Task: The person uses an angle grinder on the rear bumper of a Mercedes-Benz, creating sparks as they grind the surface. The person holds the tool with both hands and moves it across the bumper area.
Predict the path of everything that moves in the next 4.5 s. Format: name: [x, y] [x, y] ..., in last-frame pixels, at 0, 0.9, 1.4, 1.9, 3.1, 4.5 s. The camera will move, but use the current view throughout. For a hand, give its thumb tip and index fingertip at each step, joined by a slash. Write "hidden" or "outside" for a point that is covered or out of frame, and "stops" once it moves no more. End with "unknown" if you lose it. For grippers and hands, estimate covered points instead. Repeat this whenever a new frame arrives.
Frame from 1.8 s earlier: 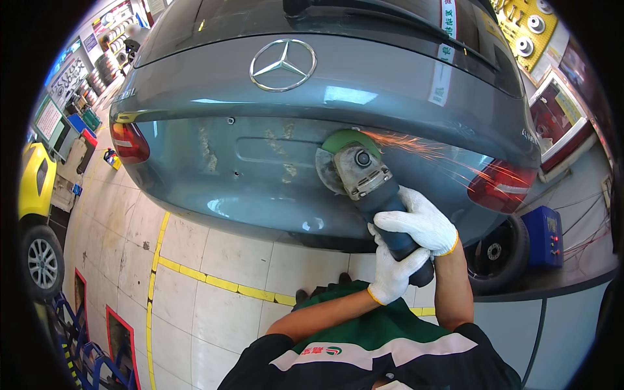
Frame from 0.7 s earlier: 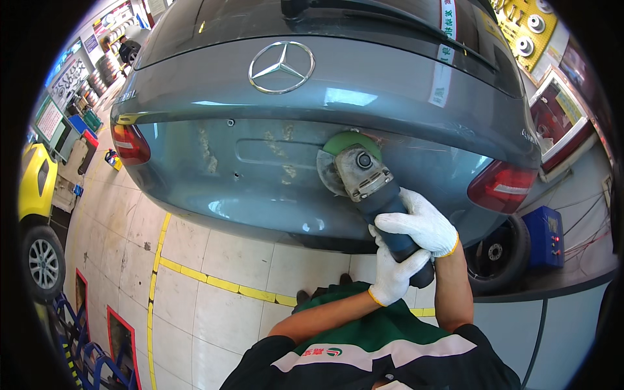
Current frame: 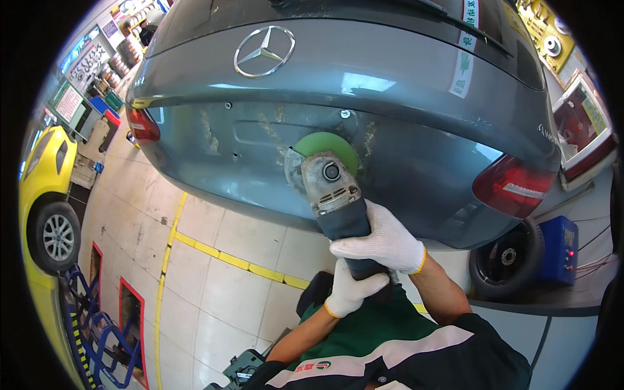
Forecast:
angle grinder with green disc: [340, 210] [313, 192] [318, 186] [326, 202] [342, 194] [344, 182]
left hand: [385, 277]/[385, 257] [337, 264]/[335, 246] [346, 258]/[343, 241] [363, 275]/[367, 261] [412, 283]/[410, 241] [421, 267]/[413, 226]
right hand: [333, 250]/[330, 220] [297, 221]/[300, 205] [304, 213]/[306, 202] [321, 235]/[319, 214] [372, 218]/[346, 224] [378, 200]/[346, 213]

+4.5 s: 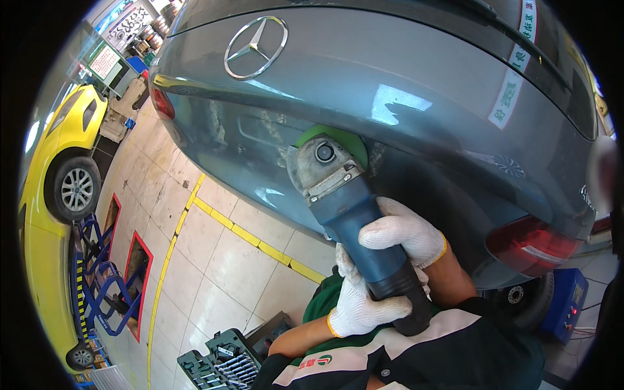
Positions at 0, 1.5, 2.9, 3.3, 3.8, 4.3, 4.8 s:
angle grinder with green disc: [341, 202] [348, 201] [349, 201] [352, 203] [345, 200] [342, 201] [330, 228]
left hand: [402, 311]/[411, 262] [417, 302]/[415, 256] [420, 299]/[418, 257] [422, 301]/[422, 259] [417, 300]/[415, 257] [413, 297]/[413, 257] [395, 321]/[414, 275]
right hand: [366, 238]/[334, 237] [376, 234]/[343, 234] [376, 232]/[349, 237] [382, 237]/[351, 240] [374, 233]/[349, 238] [371, 236]/[347, 238] [353, 271]/[336, 264]

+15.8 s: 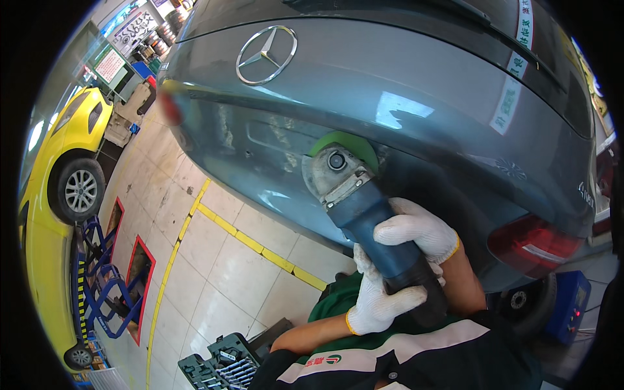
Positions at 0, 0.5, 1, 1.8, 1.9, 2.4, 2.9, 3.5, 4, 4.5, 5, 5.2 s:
angle grinder with green disc: [355, 204] [354, 203] [353, 205] [346, 211] [347, 208] [351, 203] [352, 203] [341, 224] [349, 206] [339, 218] [324, 228] [320, 215]
left hand: [420, 295]/[424, 255] [418, 293]/[423, 251] [419, 294]/[414, 247] [413, 297]/[418, 258] [414, 296]/[418, 257] [419, 290]/[420, 255] [417, 289]/[419, 251] [414, 304]/[421, 268] [411, 293]/[418, 254] [391, 300]/[393, 270] [362, 308]/[362, 282] [342, 304]/[342, 267]
right hand: [381, 233]/[355, 240] [379, 233]/[354, 241] [381, 235]/[354, 242] [370, 242]/[354, 248] [373, 239]/[353, 244] [379, 235]/[351, 236] [381, 234]/[353, 237] [368, 259]/[349, 258] [371, 236]/[351, 238] [347, 253]/[331, 245] [314, 261]/[308, 243] [301, 244]/[299, 226]

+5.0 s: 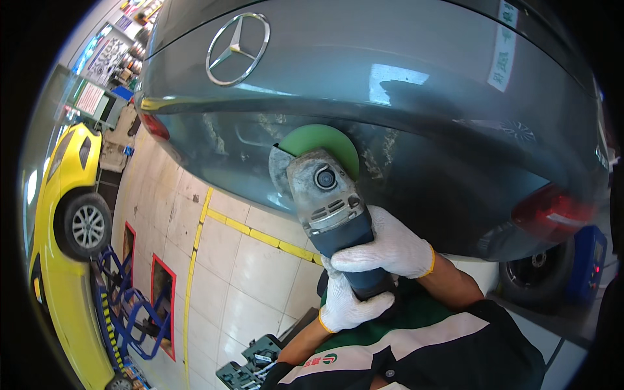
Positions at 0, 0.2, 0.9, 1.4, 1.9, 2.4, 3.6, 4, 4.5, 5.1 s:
angle grinder with green disc: [337, 222] [330, 209] [335, 196] [336, 196] [338, 195] [339, 195] [338, 197] [338, 197] [339, 194] [335, 193]
left hand: [389, 298]/[385, 270] [368, 297]/[363, 258] [356, 289]/[358, 253] [362, 283]/[363, 255] [364, 280]/[366, 251] [366, 278]/[366, 250] [366, 274]/[365, 252] [368, 273]/[364, 250] [368, 269]/[364, 247] [368, 271]/[364, 244]
right hand: [333, 263]/[323, 242] [316, 249]/[310, 227] [314, 228]/[312, 215] [326, 232]/[316, 208] [326, 232]/[317, 211] [327, 232]/[318, 209] [328, 231]/[316, 205] stops

